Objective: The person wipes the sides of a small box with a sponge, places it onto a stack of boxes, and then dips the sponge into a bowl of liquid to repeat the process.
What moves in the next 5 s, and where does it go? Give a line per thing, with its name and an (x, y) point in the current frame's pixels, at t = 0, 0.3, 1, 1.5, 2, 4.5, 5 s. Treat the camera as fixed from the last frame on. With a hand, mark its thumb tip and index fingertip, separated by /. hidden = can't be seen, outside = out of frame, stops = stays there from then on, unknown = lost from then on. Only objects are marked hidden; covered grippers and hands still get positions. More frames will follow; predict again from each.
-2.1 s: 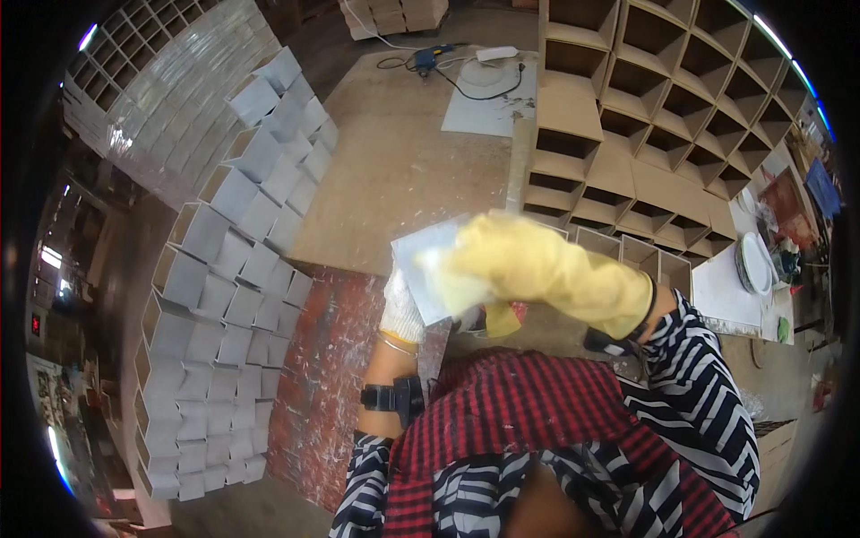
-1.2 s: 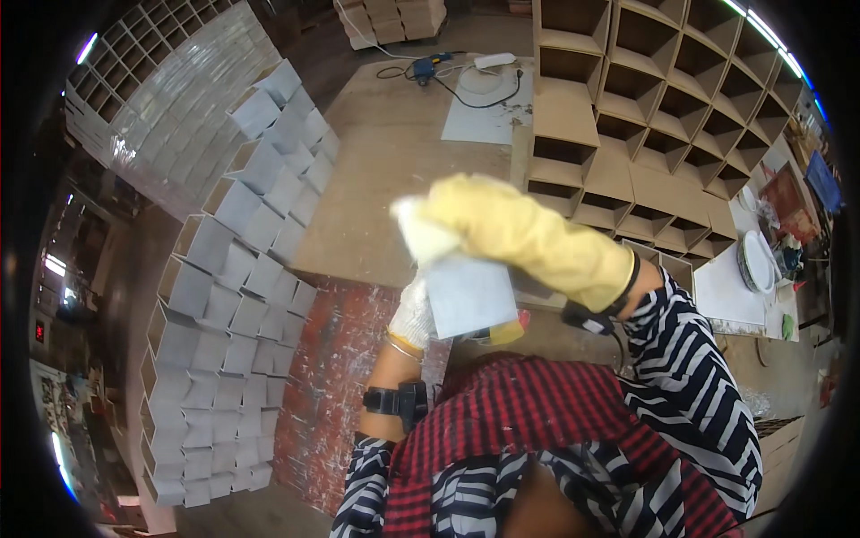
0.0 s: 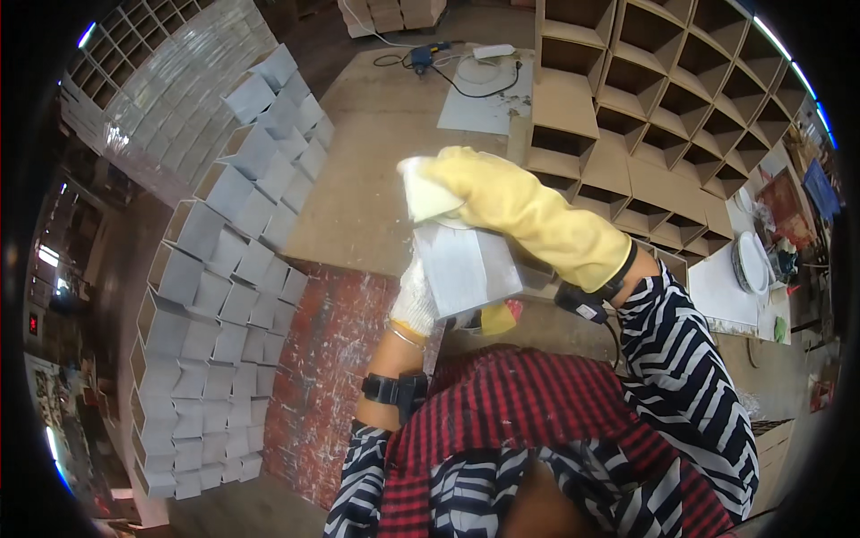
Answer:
pale yellow sponge: (427, 192) (418, 203) (459, 187) (452, 184) (460, 175) (438, 201) (455, 262)
small white-painted box: (465, 265) (467, 273) (450, 268) (447, 272) (452, 271) (437, 260) (414, 256)
left hand: (457, 256)/(462, 248) (445, 259)/(454, 249) (427, 253)/(440, 236) (397, 247)/(430, 234) (410, 262)/(427, 248) (404, 236)/(424, 222) (369, 238)/(406, 228)
right hand: (437, 228)/(404, 195) (429, 222)/(395, 183) (461, 216)/(436, 172) (458, 218)/(432, 172) (460, 199)/(443, 143) (450, 220)/(418, 193) (476, 258)/(430, 242)

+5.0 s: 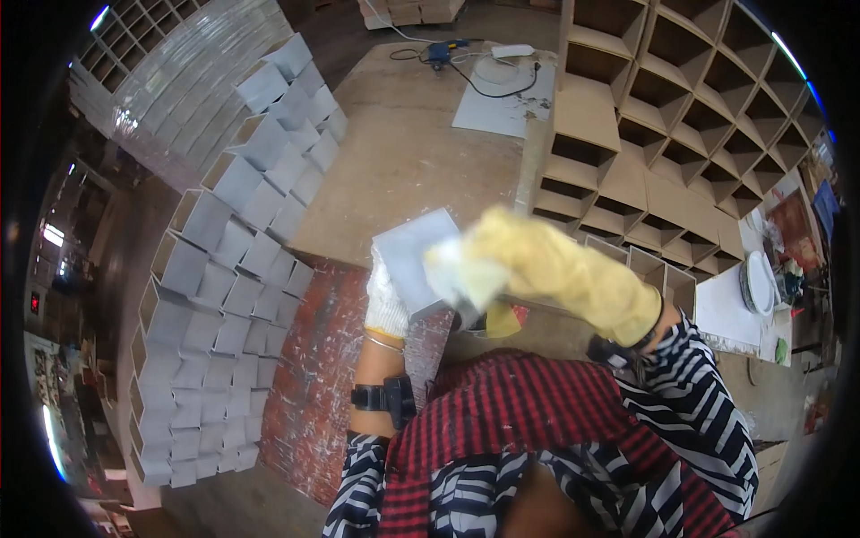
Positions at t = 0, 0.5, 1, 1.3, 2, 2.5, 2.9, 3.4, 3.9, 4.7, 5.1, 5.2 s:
pale yellow sponge: (465, 274) (463, 306) (478, 189) (483, 236) (441, 205) (433, 213) (434, 213) (434, 214) (434, 237) (589, 284) (698, 314) (715, 325)
small white-painted box: (422, 260) (418, 261) (428, 267) (419, 280) (252, 194) (221, 133) (240, 123) (229, 128) stops
left hand: (376, 240)/(414, 230) (387, 257)/(400, 242) (411, 279)/(411, 256) (388, 291)/(394, 274) (226, 202)/(230, 190) (215, 118)/(223, 126) (226, 114)/(225, 122) (216, 104)/(212, 108) (286, 232)/(278, 231) (469, 307)/(470, 293) (501, 324)/(504, 317) (529, 326)/(532, 316)
right hand: (487, 270)/(441, 254) (485, 311)/(430, 301) (474, 203)/(467, 153) (480, 238)/(459, 211) (438, 204)/(431, 178) (426, 209)/(429, 189) (428, 212)/(430, 191) (428, 213)/(431, 192) (431, 242)/(423, 211) (616, 278)/(578, 264) (711, 316)/(702, 293) (732, 324)/(725, 307)

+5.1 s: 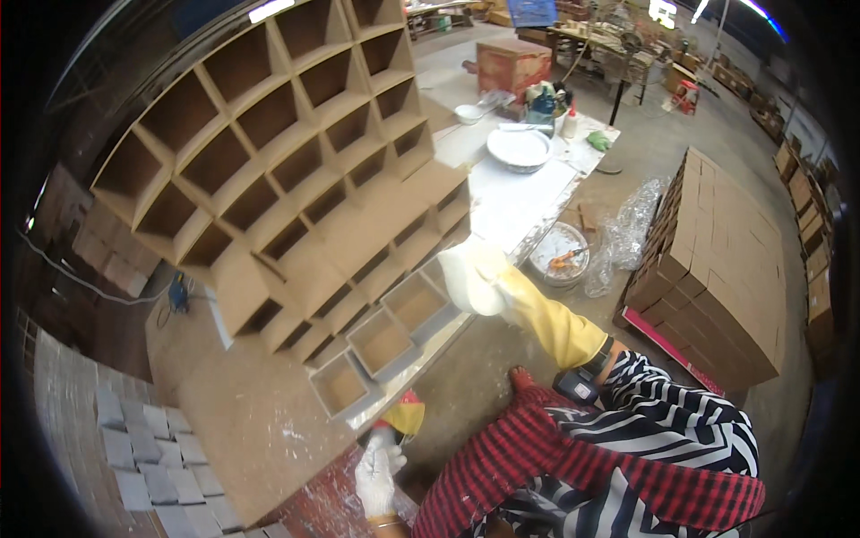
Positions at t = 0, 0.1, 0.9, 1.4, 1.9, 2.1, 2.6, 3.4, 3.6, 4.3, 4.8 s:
pale yellow sponge: (472, 276) (501, 253) (511, 142) (513, 149) (527, 132) (533, 134) (542, 170) (478, 254) (412, 276) (376, 498) (309, 501)
small white-painted box: (344, 386) (344, 386) (344, 386) (344, 386) (344, 386) (344, 386) (339, 383) (346, 404) (355, 417) (352, 461) (318, 484)
left hand: (378, 447)/(378, 437) (392, 428)/(391, 416) (498, 363)/(487, 365) (493, 362)/(482, 365) (485, 372)/(475, 373) (488, 379)/(474, 379) (372, 372)/(354, 370) (326, 400)/(337, 393) (327, 428)/(332, 412) (379, 449)/(356, 440) (319, 487)/(306, 475)
right hand: (480, 266)/(460, 255) (509, 235)/(494, 228) (516, 146)/(513, 137) (514, 156)/(513, 144) (522, 129)/(518, 127) (527, 123)/(519, 122) (527, 152)/(516, 149) (462, 233)/(450, 225) (401, 268)/(384, 252) (362, 477)/(333, 503) (324, 492)/(285, 514)

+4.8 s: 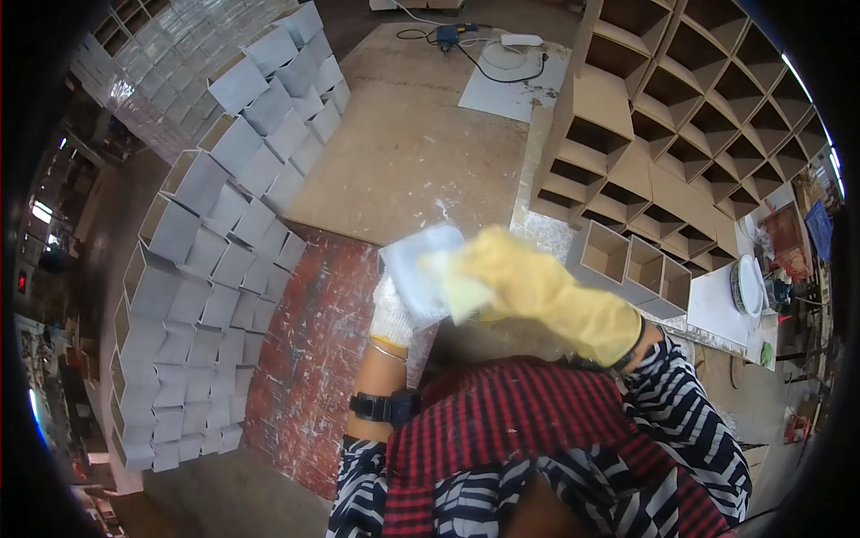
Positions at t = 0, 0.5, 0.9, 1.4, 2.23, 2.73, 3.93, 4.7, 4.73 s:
pale yellow sponge: (457, 282) (437, 277) (410, 179) (416, 168) (446, 161) (420, 151) (368, 251) (386, 174) (391, 181)
small white-painted box: (425, 273) (405, 265) (439, 256) (422, 247) (394, 244) (361, 234) (403, 240) (391, 242) (390, 239)
left hand: (430, 276)/(426, 255) (395, 268)/(397, 259) (430, 263)/(416, 240) (410, 246)/(409, 223) (367, 242)/(377, 225) (348, 238)/(349, 217) (407, 229)/(404, 207) (384, 238)/(382, 223) (383, 238)/(380, 223)
right hand: (469, 290)/(422, 267) (452, 269)/(406, 260) (428, 198)/(399, 180) (429, 185)/(409, 173) (450, 180)/(427, 125) (443, 168)/(398, 114) (374, 237)/(347, 241) (411, 203)/(370, 177) (411, 201)/(370, 176)

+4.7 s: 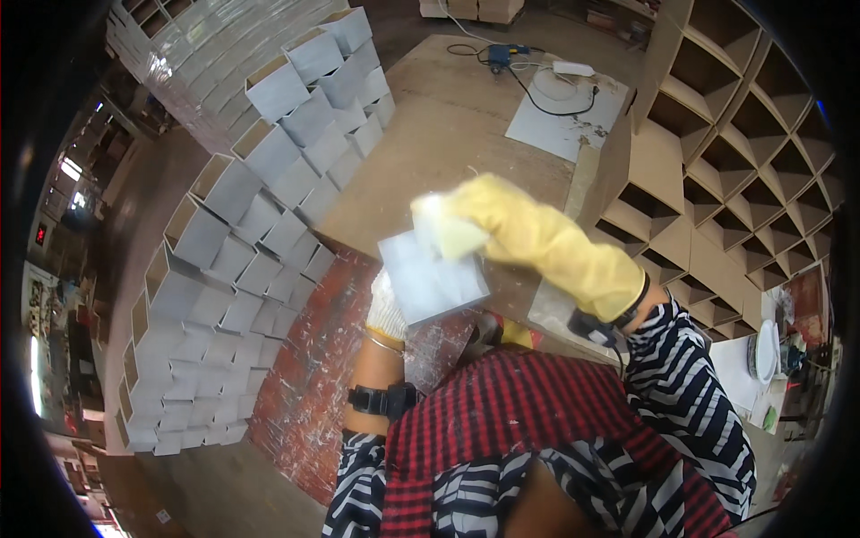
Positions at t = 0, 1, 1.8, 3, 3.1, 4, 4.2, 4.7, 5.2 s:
pale yellow sponge: (447, 227) (458, 178) (421, 276) (398, 267) (414, 288) (465, 278) (454, 284) (420, 282) (469, 189)
small white-painted box: (433, 273) (429, 259) (414, 270) (446, 287) (433, 278) (420, 272) (418, 271) (443, 285) (427, 281)
right hand: (464, 250)/(428, 220) (478, 195)/(440, 146) (448, 267)/(395, 262) (424, 250)/(370, 240) (430, 275)/(373, 269) (491, 285)/(439, 272) (484, 278)/(429, 266) (451, 269)/(408, 261) (486, 206)/(453, 154)

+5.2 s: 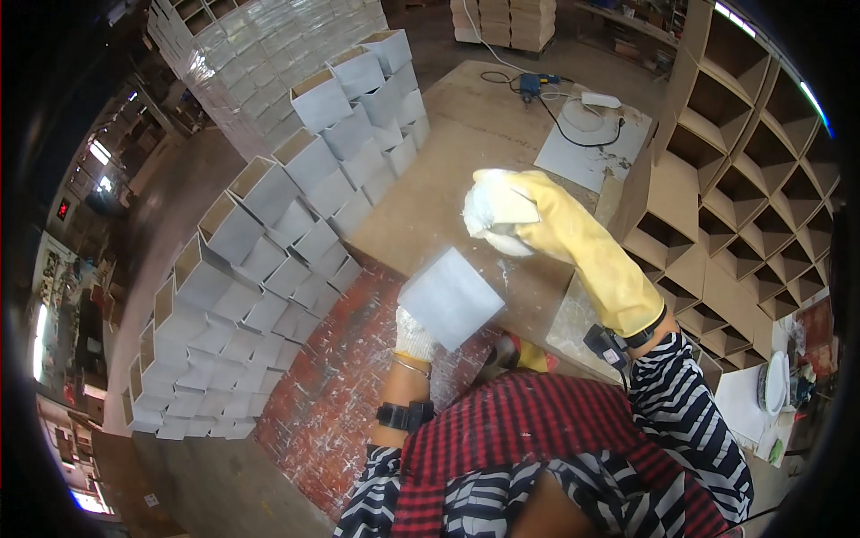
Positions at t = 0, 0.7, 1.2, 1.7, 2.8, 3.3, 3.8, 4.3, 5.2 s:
pale yellow sponge: (497, 210) (434, 257) (432, 244) (437, 300) (476, 314) (483, 334) (509, 285) (501, 223) (507, 265)
small white-painted box: (450, 299) (437, 292) (459, 302) (443, 294) (421, 287) (425, 286) (418, 302) (431, 316) (278, 142)
left hand: (445, 300)/(442, 282) (438, 288)/(429, 263) (465, 305)/(455, 283) (439, 289)/(444, 276) (421, 294)/(419, 278) (411, 296)/(423, 278) (429, 325)/(430, 305) (395, 318)/(406, 299) (273, 130)/(277, 123)
right hand: (512, 227)/(484, 176) (465, 282)/(413, 227) (452, 260)/(414, 221) (463, 302)/(413, 287) (497, 312)/(454, 292) (500, 333)/(459, 318) (529, 297)/(490, 265) (518, 242)/(500, 196) (524, 285)/(510, 240)

